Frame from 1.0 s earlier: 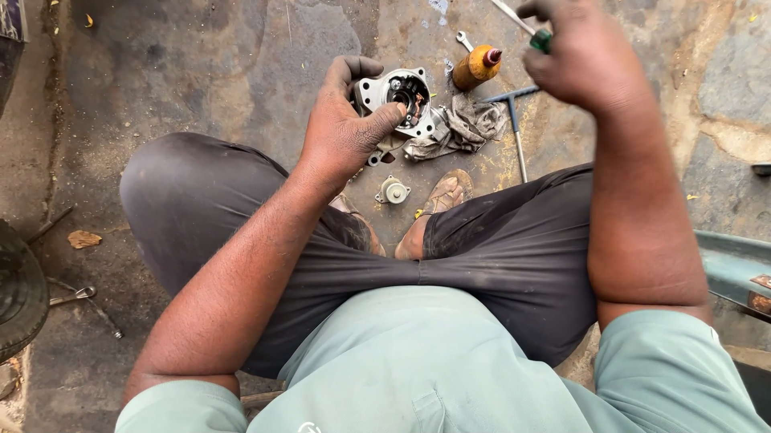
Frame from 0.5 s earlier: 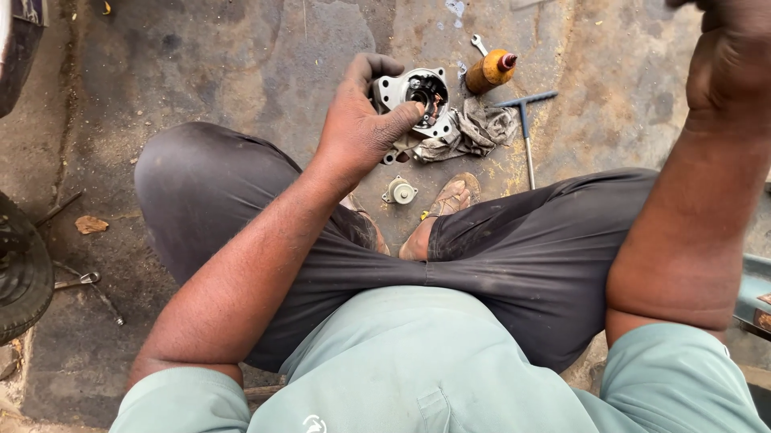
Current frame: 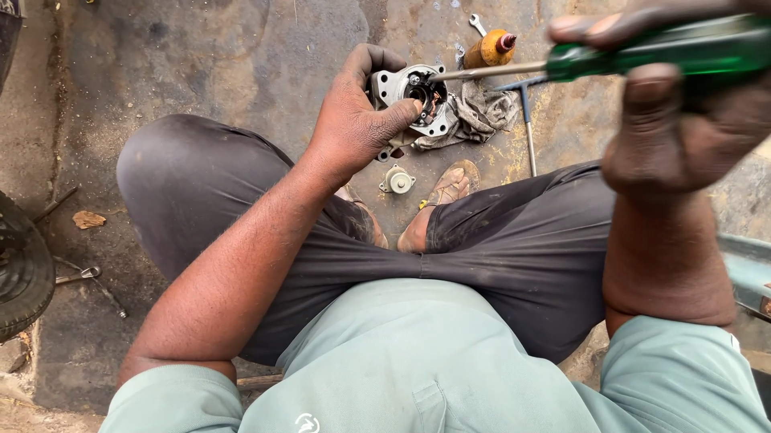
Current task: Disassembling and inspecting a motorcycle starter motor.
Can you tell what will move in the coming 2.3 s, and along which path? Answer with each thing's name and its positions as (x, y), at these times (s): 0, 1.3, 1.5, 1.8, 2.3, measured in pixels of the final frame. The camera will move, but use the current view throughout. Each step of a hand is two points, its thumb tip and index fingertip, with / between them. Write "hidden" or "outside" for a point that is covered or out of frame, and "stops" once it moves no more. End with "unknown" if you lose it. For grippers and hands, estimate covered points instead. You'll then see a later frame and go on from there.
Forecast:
green-handled screwdriver: (578, 63) (521, 85) (520, 78) (523, 75) (520, 69)
right hand: (681, 61)/(708, 33) (526, 111)/(607, 41) (504, 109)/(606, 26) (529, 87)/(611, 3) (529, 85)/(600, 2)

